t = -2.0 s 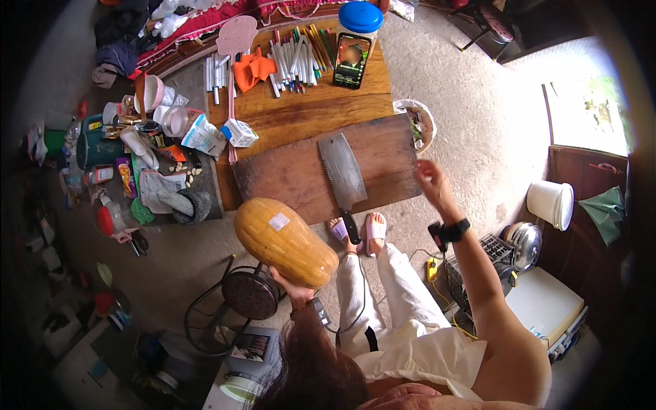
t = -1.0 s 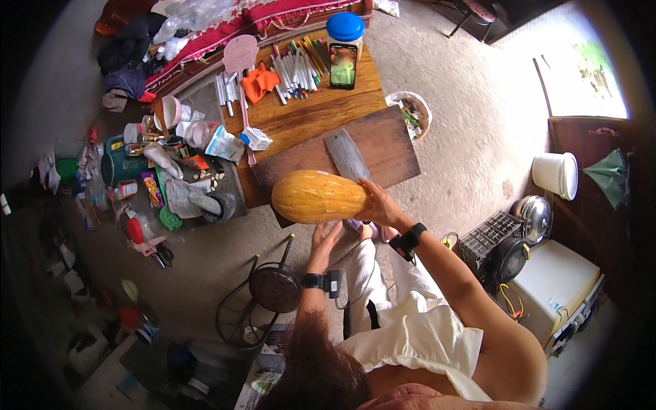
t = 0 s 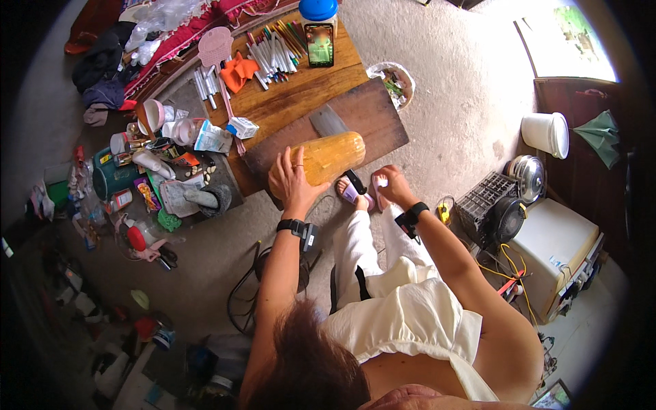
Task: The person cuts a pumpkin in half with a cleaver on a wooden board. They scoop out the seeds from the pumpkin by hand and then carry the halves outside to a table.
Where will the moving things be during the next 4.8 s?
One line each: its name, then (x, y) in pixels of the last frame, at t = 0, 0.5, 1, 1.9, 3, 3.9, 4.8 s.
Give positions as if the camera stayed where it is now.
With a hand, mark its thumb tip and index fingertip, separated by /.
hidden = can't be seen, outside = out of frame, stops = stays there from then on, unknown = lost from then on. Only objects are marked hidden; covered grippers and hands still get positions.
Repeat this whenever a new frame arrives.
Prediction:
oblong orange pumpkin: (320, 161) (319, 158) (316, 157) (311, 154) (314, 143) (325, 139) (328, 142)
steel cleaver with black handle: (332, 125) (327, 120) (326, 118) (391, 171) (380, 165) (374, 168) (332, 197)
left hand: (325, 185)/(302, 147) (330, 181)/(297, 150) (325, 179)/(294, 148) (314, 183)/(275, 152) (310, 182)/(296, 144) (328, 169)/(294, 144) (330, 174)/(299, 147)
right hand: (375, 186)/(375, 174) (353, 179)/(360, 169) (351, 181)/(359, 169) (418, 202)/(422, 200) (406, 191)/(410, 188) (391, 190)/(398, 186) (368, 192)/(374, 193)

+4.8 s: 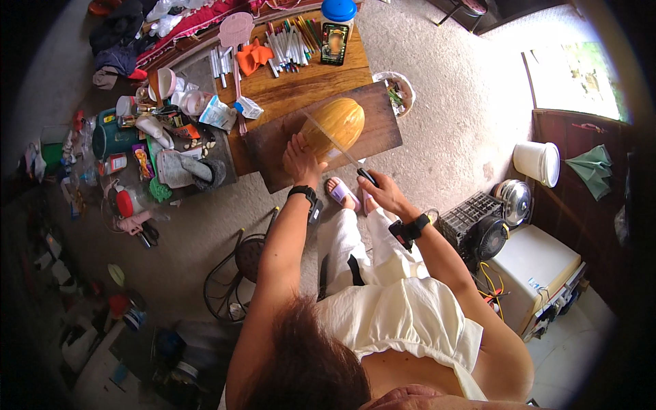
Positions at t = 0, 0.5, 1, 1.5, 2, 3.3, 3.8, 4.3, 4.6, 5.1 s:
left hand: (324, 164)/(299, 134) (323, 163)/(299, 133) (313, 175)/(283, 149) (312, 199)/(277, 182) (320, 204)/(283, 186) (329, 169)/(299, 133) (336, 164)/(306, 126) (337, 165)/(308, 130) stops
right hand: (359, 180)/(364, 183) (359, 181)/(362, 178) (359, 177)/(368, 181) (357, 174)/(367, 180) (360, 171)/(370, 178) (356, 173)/(365, 176) (355, 182)/(367, 184) (352, 174)/(363, 185) (353, 172)/(361, 190) (356, 165)/(363, 190)

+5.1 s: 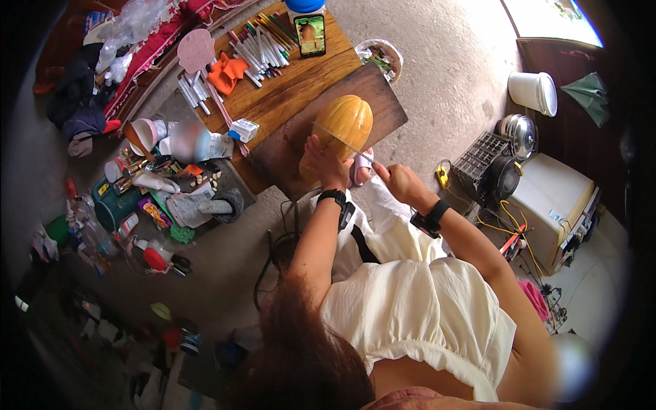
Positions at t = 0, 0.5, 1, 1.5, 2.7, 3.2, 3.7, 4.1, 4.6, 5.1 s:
steel cleaver with black handle: (350, 148) (344, 146) (347, 147) (336, 141) (343, 144) (329, 137) (337, 137) (342, 142) stops
right hand: (375, 165)/(386, 183) (368, 161)/(382, 180) (368, 170)/(382, 174) (369, 167)/(374, 166) (363, 159)/(378, 172) (346, 145)/(368, 158) (347, 149)/(368, 158) (353, 155)/(371, 164) stops

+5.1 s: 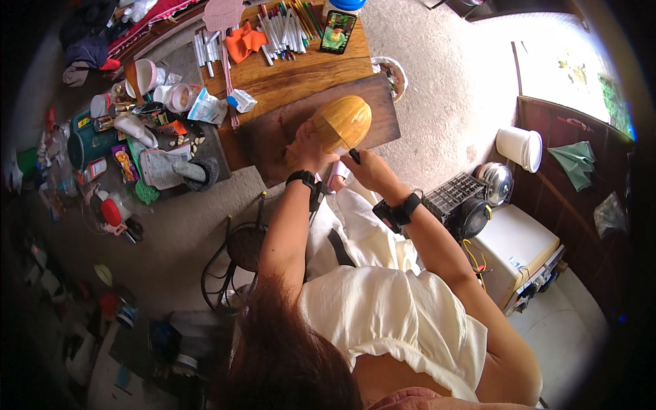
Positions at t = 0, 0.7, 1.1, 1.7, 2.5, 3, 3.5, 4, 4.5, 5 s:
steel cleaver with black handle: (339, 136) (338, 136) (341, 138) (346, 142) (344, 131) (344, 130) (342, 131) (342, 141) (341, 136) (346, 154)
left hand: (337, 156)/(314, 119) (335, 157)/(311, 119) (338, 161)/(313, 121) (337, 160)/(316, 123) (316, 157)/(286, 137) (310, 154)/(277, 155) (336, 157)/(303, 136) (343, 158)/(310, 130) (342, 159)/(311, 131) (333, 153)/(300, 120)
right hand: (345, 156)/(356, 166) (347, 162)/(357, 168) (349, 164)/(357, 172) (355, 171)/(360, 172) (352, 168)/(361, 171) (354, 165)/(365, 169) (353, 166)/(361, 168) (349, 169)/(359, 173) (356, 174)/(363, 177) (364, 189)/(375, 191)

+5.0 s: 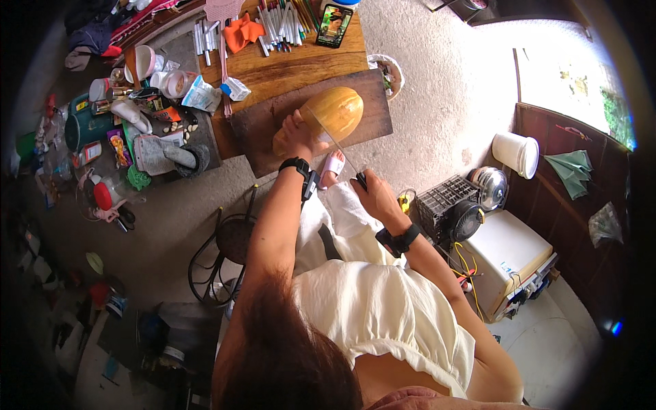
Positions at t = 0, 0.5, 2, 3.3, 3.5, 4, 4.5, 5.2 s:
steel cleaver with black handle: (335, 145) (340, 146) (344, 150) (339, 139) (343, 142) (341, 135) (337, 131) (324, 129)
right hand: (351, 181)/(364, 183) (353, 184)/(366, 190) (359, 183)/(370, 196) (358, 172)/(371, 179) (362, 170)/(374, 178) (370, 166)/(377, 171) (360, 163)/(375, 166) (362, 153)/(372, 150)

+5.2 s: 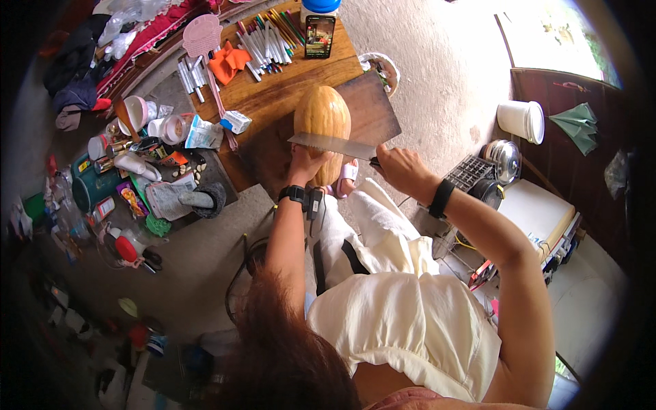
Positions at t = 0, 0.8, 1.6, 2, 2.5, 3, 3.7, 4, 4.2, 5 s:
steel cleaver with black handle: (336, 147) (336, 145) (336, 133) (338, 138) (337, 133) (340, 144) (340, 146) (343, 144) (339, 143) (335, 140)
left hand: (332, 156)/(306, 133) (331, 158)/(291, 134) (322, 159)/(292, 127) (321, 161)/(297, 125) (321, 159)/(296, 123) (305, 140)/(285, 121) (320, 82)/(307, 78) (314, 82)/(305, 76) (309, 82)/(303, 75) (288, 120)/(284, 116)
right hand: (378, 164)/(388, 159) (356, 170)/(373, 174) (360, 161)/(372, 164) (358, 162)/(365, 171) (358, 161)/(364, 172) (358, 168)/(365, 176) (359, 173)/(368, 188) (360, 170)/(370, 183) (359, 168)/(368, 178) (365, 171)/(372, 177)

